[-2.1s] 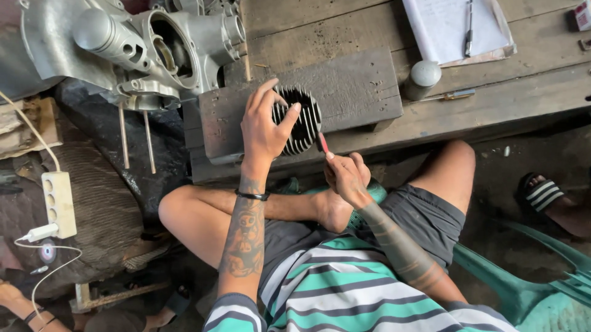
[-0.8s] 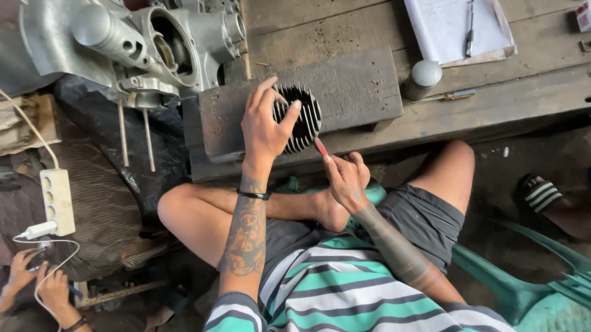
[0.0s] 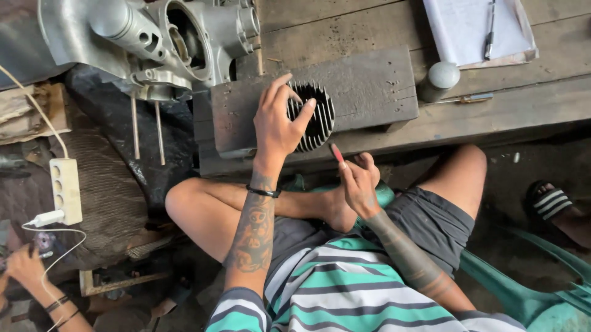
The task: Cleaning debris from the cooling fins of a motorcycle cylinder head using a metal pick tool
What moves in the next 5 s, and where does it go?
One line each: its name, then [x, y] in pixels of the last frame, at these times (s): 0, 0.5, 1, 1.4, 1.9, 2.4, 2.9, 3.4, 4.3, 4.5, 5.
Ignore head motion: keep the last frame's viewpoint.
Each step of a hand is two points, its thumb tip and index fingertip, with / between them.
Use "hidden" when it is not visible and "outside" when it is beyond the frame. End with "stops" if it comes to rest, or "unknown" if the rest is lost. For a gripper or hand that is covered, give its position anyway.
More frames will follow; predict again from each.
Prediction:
small red-handled wire brush: [339, 157] [331, 153] [337, 158] [332, 156] [332, 155] [330, 154] [330, 154] [329, 153] [330, 157] [328, 160] [326, 155]
right hand: [343, 163]/[344, 180] [335, 162]/[337, 179] [341, 163]/[343, 182] [337, 165]/[338, 182] [336, 164]/[335, 183] [332, 160]/[331, 179] stops

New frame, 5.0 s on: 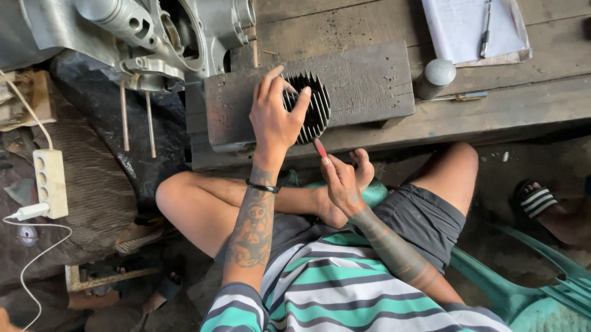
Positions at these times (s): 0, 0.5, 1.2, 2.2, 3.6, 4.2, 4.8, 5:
small red-handled wire brush: [321, 150] [322, 156] [316, 153] [318, 154] [319, 151] [332, 148] [341, 141] [339, 148]
right hand: [325, 160]/[326, 177] [324, 163]/[326, 178] [318, 164]/[319, 178] [320, 161]/[321, 176] [322, 160]/[323, 173] [327, 159]/[327, 168] [344, 151]/[340, 160] [343, 154]/[344, 150]

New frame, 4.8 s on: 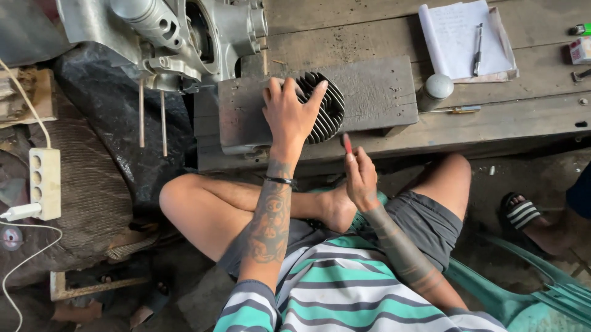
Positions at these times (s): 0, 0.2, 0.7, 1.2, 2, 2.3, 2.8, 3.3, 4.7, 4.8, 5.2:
round finned cylinder head: [315, 108] [316, 108] [316, 107] [315, 110] [315, 111] [314, 112] [314, 114] [314, 115] [315, 119] stops
small red-handled wire brush: [348, 146] [347, 152] [324, 147] [395, 117] [360, 134] [331, 150] [372, 131] [322, 152] [330, 151] [362, 138] [319, 161]
left hand: [325, 84]/[297, 100] [326, 85]/[298, 100] [327, 85]/[299, 99] [327, 87]/[299, 100] [329, 94]/[301, 102] [327, 92]/[301, 102] [330, 98]/[301, 104] [329, 98]/[303, 104] [331, 106]/[307, 106] stops
right hand: [351, 155]/[347, 164] [351, 158]/[351, 154] [328, 150]/[330, 143] [397, 121]/[400, 119] [369, 130]/[373, 130] [332, 148]/[337, 144] [380, 134]/[383, 131] [325, 153]/[330, 150] [338, 152]/[341, 149] [370, 137]/[370, 136] [325, 160]/[329, 154]

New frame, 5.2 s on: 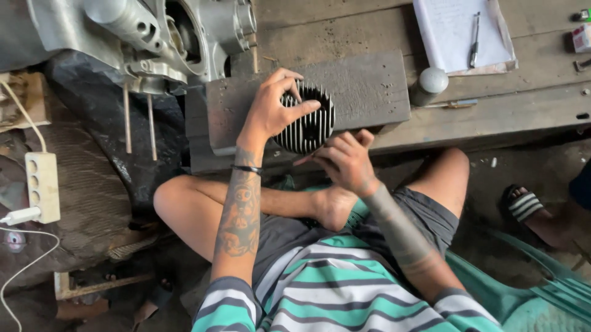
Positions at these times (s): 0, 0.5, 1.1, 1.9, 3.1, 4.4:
small red-handled wire brush: [309, 158] [321, 151] [322, 149] [317, 152] [341, 134] [339, 113]
left hand: [318, 102]/[295, 102] [319, 102]/[298, 103] [317, 101]/[298, 102] [317, 102]/[298, 103] [327, 130]/[303, 104] [320, 123]/[310, 74]
right hand: [316, 157]/[319, 151] [332, 148]/[337, 146] [329, 151]/[331, 149] [323, 152]/[330, 148] [342, 157]/[345, 136] [339, 134]/[341, 112]

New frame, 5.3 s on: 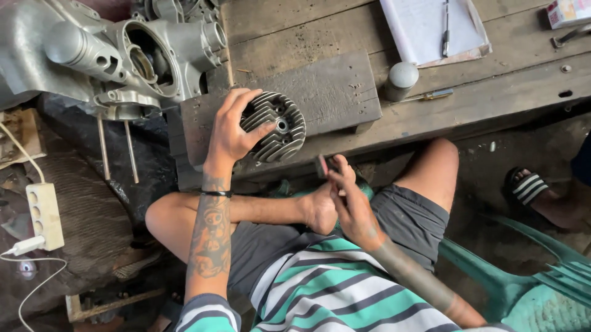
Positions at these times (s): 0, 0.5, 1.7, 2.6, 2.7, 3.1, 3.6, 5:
small red-handled wire brush: [325, 169] [313, 151] [313, 175] [310, 149] [301, 152] [301, 115] [317, 145] [304, 136]
left hand: [278, 125]/[261, 91] [274, 126]/[259, 92] [269, 131]/[260, 94] [273, 121]/[263, 90] [274, 120]/[264, 89] [274, 120]/[265, 90] [275, 125]/[266, 91] [273, 131]/[266, 111]
right hand: [331, 187]/[328, 163] [320, 170]/[314, 147] [326, 190]/[319, 166] [322, 178]/[315, 153] [319, 180]/[311, 154] [313, 156]/[304, 114] [327, 178]/[318, 141] [318, 170]/[309, 140]

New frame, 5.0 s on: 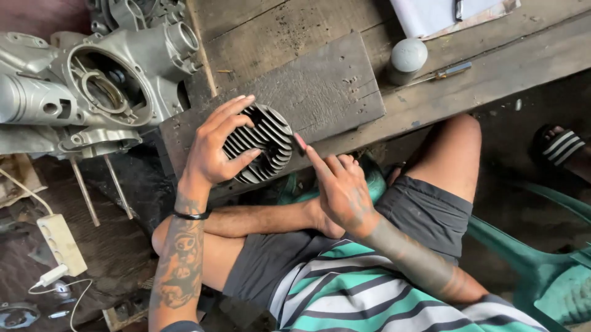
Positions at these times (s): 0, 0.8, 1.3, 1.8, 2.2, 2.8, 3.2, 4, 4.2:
small red-handled wire brush: [301, 143] [301, 134] [291, 117] [292, 119] [307, 146] [299, 127] [306, 144] [297, 120] [305, 145]
left hand: [263, 151]/[253, 128] [263, 154]/[226, 102] [261, 158]/[230, 103] [256, 160]/[239, 98] [253, 163]/[237, 97] [284, 165]/[247, 112] [284, 169]/[251, 114] [276, 177]/[259, 116] [277, 179]/[259, 118]
right hand: [322, 178]/[308, 147] [312, 166]/[303, 132] [311, 153]/[295, 128] [308, 152]/[299, 126] [322, 170]/[315, 144] [313, 153]/[303, 126] [320, 171]/[310, 144] [313, 156]/[300, 122] [321, 175]/[309, 147]

